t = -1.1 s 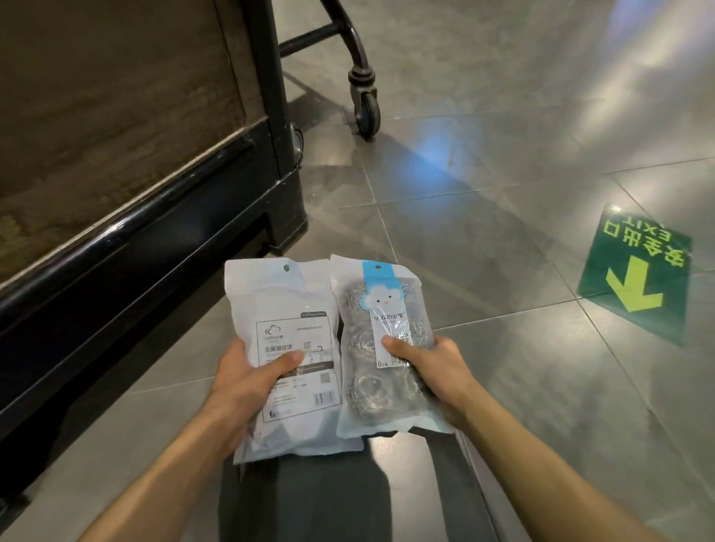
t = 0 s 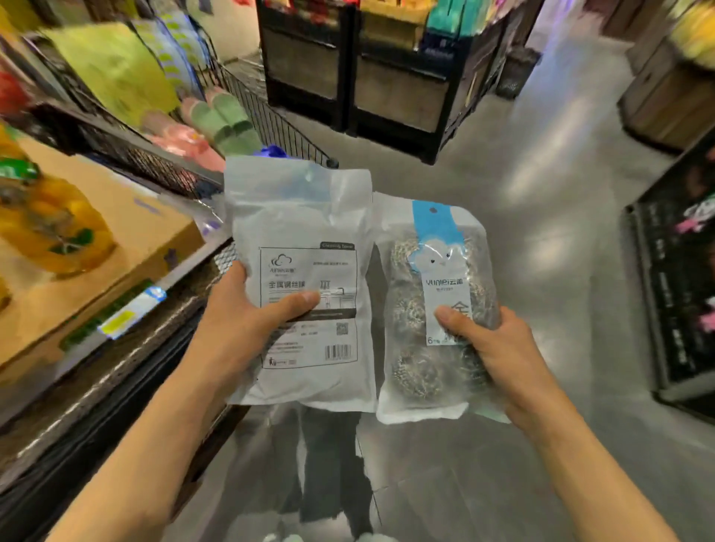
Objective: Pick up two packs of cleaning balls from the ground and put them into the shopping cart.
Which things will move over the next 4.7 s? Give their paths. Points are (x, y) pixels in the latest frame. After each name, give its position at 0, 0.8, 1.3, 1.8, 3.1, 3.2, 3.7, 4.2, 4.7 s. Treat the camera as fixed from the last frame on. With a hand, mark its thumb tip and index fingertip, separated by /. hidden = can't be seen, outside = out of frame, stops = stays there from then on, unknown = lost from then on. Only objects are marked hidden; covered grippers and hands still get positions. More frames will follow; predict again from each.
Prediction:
white pack of cleaning balls with barcode label: (304, 286) outside hidden hidden hidden hidden hidden hidden hidden
clear pack of cleaning balls with blue label: (437, 308) outside hidden hidden hidden hidden hidden hidden hidden
left hand: (316, 298)/(294, 266) outside unknown
right hand: (438, 316)/(439, 305) outside unknown

